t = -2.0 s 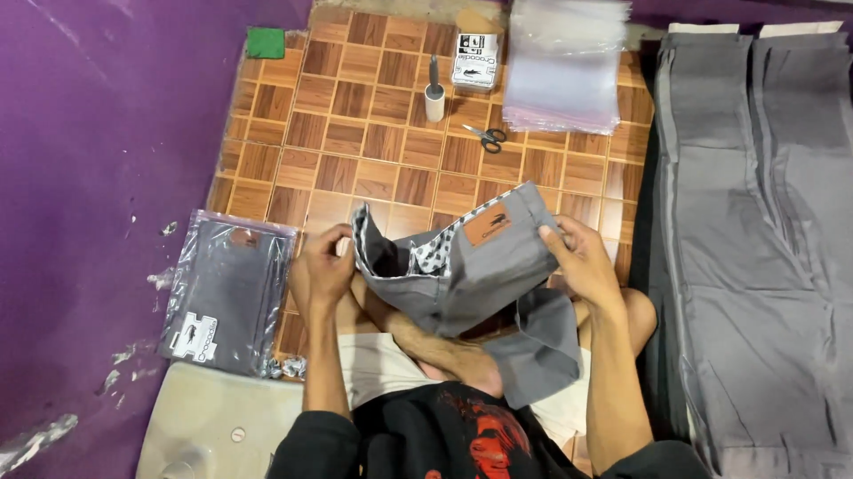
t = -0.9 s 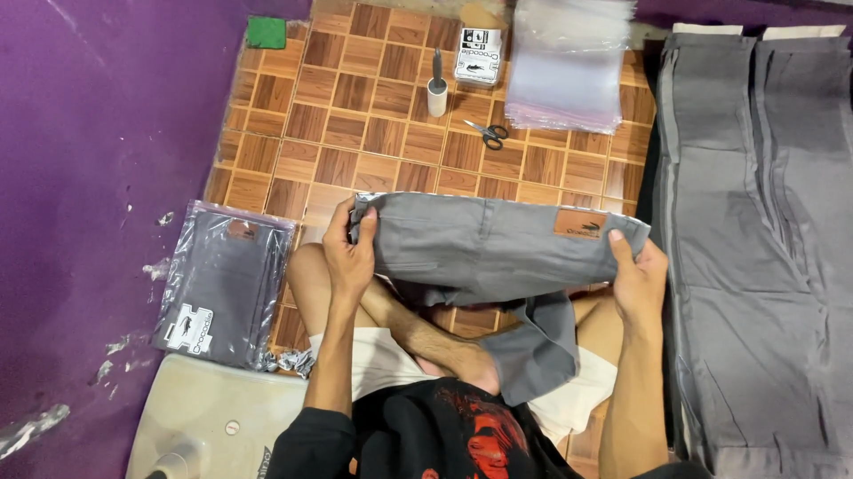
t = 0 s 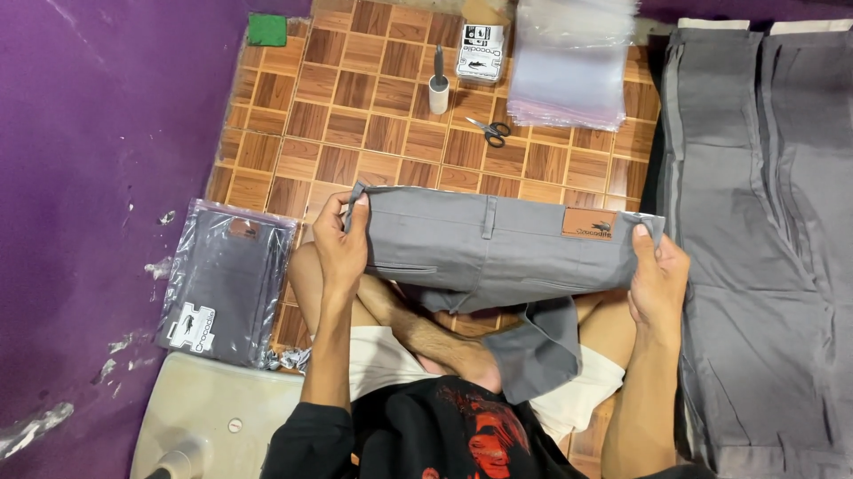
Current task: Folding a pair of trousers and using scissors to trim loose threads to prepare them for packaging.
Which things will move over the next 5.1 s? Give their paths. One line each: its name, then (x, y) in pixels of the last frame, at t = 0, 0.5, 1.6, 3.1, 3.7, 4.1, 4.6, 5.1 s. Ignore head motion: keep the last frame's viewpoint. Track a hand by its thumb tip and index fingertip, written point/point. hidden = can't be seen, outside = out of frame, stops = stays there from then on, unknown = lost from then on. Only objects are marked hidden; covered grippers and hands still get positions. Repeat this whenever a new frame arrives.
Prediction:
gray trousers: (496, 255) (494, 251) (495, 241) (514, 247) stops
left hand: (362, 199)/(367, 193) (391, 235)/(369, 191) (382, 203)/(379, 224) (432, 231)/(427, 219) (408, 213)/(410, 221) (420, 225)/(420, 227) (412, 246)/(416, 244) (443, 267)/(436, 229)
right hand: (642, 227)/(632, 233) (612, 274)/(619, 238) (559, 289)/(578, 251) (622, 229)/(627, 224) (636, 219)/(631, 217) (625, 217)/(627, 212) (492, 291)/(496, 309) (517, 282)/(511, 273)

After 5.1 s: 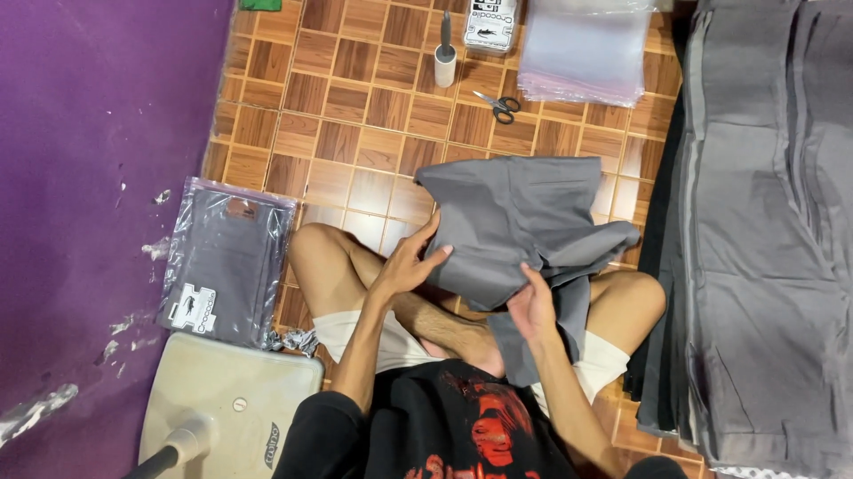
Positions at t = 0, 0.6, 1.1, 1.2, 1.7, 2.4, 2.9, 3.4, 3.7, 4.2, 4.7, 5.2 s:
gray trousers: (517, 233) (528, 228) (525, 248) (531, 250) (500, 268) (481, 251) (477, 246) (473, 226) (470, 232) (474, 240) (472, 238) (492, 239)
left hand: (448, 249)/(440, 209) (457, 245)/(451, 211) (451, 251)/(453, 266) (462, 281)/(461, 292) (430, 204)/(446, 205) (427, 182)/(423, 156) (405, 204)/(402, 176) (477, 296)/(484, 304) (486, 276)/(471, 270) (465, 246)/(456, 234) (459, 261)/(449, 231) (445, 231)/(442, 263)
right hand: (524, 262)/(518, 253) (603, 232)/(573, 207) (607, 210)/(585, 198) (610, 211)/(588, 198) (568, 258)/(545, 248) (508, 348)/(498, 308) (557, 222)/(544, 226) (509, 213)/(507, 238) (508, 254)/(503, 263) (563, 194)/(554, 202) (501, 275)/(504, 277) (569, 197)/(588, 183)

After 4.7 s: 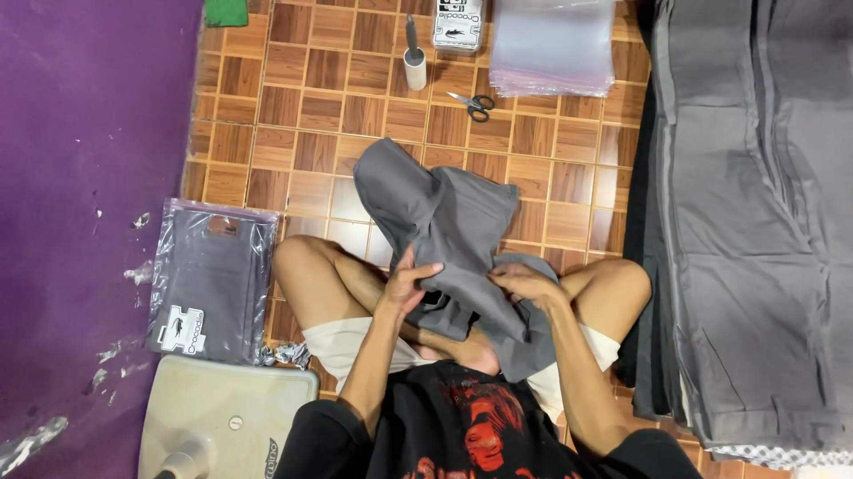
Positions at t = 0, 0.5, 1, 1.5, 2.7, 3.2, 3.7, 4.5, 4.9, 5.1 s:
gray trousers: (456, 239) (473, 240) (478, 240) (483, 236) (498, 240) (485, 221) (484, 226) (490, 206) (467, 211) (467, 211)
left hand: (443, 264)/(432, 234) (427, 235)/(426, 267) (447, 253)/(433, 230) (473, 277)/(469, 278) (505, 302)/(495, 313) (482, 251)/(469, 188) (491, 280)/(492, 277) (469, 271)/(485, 258) (395, 266)/(397, 257) (388, 259)/(388, 248)
right hand: (487, 274)/(491, 276) (547, 193)/(564, 179) (535, 270)/(527, 256) (552, 222)/(544, 219) (592, 217)/(580, 221) (584, 276)/(564, 249) (565, 243)/(548, 225) (604, 199)/(595, 189) (563, 234)/(566, 220) (448, 272)/(443, 243)

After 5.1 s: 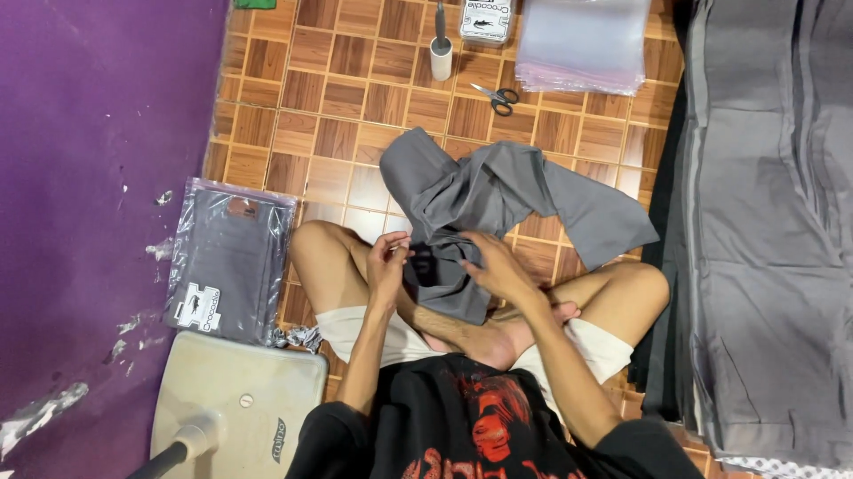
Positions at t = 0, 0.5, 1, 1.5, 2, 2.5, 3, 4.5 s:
gray trousers: (486, 202) (480, 214) (489, 237) (491, 229) (485, 236) (484, 234) (481, 224) (466, 200)
left hand: (407, 247)/(407, 236) (414, 243)/(403, 228) (432, 271)/(429, 224) (442, 280)/(434, 220) (430, 267)/(437, 241) (421, 260)/(428, 224) (440, 321)/(459, 291) (392, 201)/(375, 166)
right hand: (465, 264)/(462, 235) (505, 219)/(494, 214) (540, 250)/(532, 216) (514, 288)/(510, 253) (546, 246)/(536, 242) (534, 278)/(526, 255) (529, 239)/(517, 228) (536, 259)/(514, 236)

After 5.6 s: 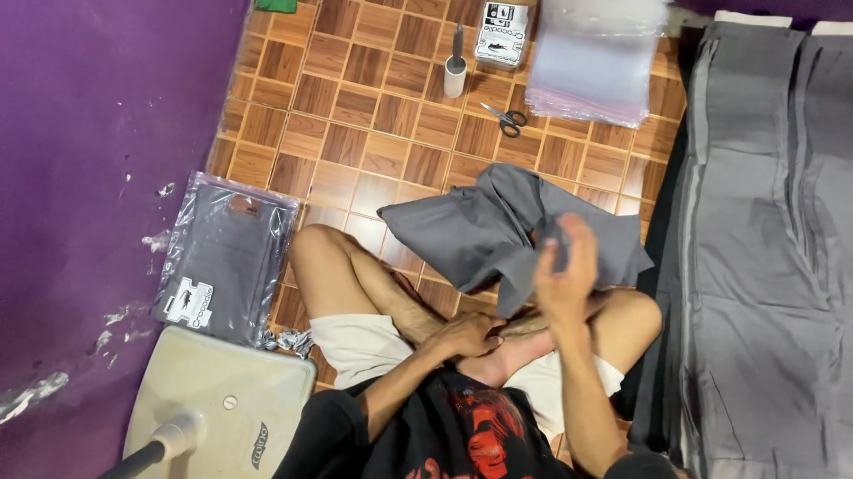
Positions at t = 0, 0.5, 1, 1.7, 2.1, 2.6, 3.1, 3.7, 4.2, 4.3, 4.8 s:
gray trousers: (500, 237) (509, 224) (548, 223) (510, 232) (516, 231) (508, 228) (517, 230) (528, 236) (531, 241) (528, 246) (539, 260)
left hand: (503, 338)/(506, 326) (472, 319)/(468, 310) (441, 249)/(442, 213) (402, 241)/(366, 203) (460, 247)/(469, 232) (471, 249)/(475, 232) (477, 215)/(461, 191) (479, 214)/(474, 194) (475, 265)/(487, 262) (475, 297)/(488, 288) (515, 333)/(529, 309)
right hand: (546, 241)/(553, 219) (451, 235)/(445, 216) (607, 255)/(599, 241) (564, 237)/(585, 226) (472, 249)/(490, 246) (504, 246)/(493, 249) (499, 272)/(503, 252) (517, 280)/(536, 264) (539, 288)/(590, 261) (537, 290)/(583, 257) (573, 258)/(597, 218)

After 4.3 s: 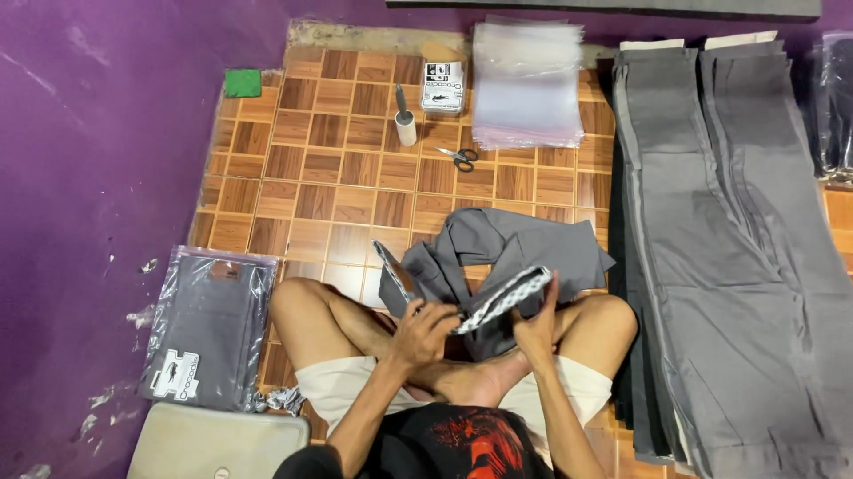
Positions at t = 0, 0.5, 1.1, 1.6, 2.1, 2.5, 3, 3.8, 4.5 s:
gray trousers: (493, 273) (491, 278) (501, 285) (395, 247) (367, 247) (384, 230) (391, 230) (407, 239) (415, 239)
left hand: (448, 327)/(461, 317) (468, 343)/(480, 321) (461, 283)/(469, 245) (267, 225)/(269, 262) (261, 218)/(243, 236) (238, 225)/(215, 210) (366, 297)/(354, 262) (369, 295)/(351, 256) (278, 232)/(240, 239)
right hand: (511, 315)/(548, 278) (528, 276)/(544, 237) (590, 261)/(588, 255) (530, 218)/(551, 191) (502, 255)/(515, 239) (568, 174)/(572, 162) (545, 299)/(528, 254) (629, 223)/(635, 199) (537, 293)/(568, 262)

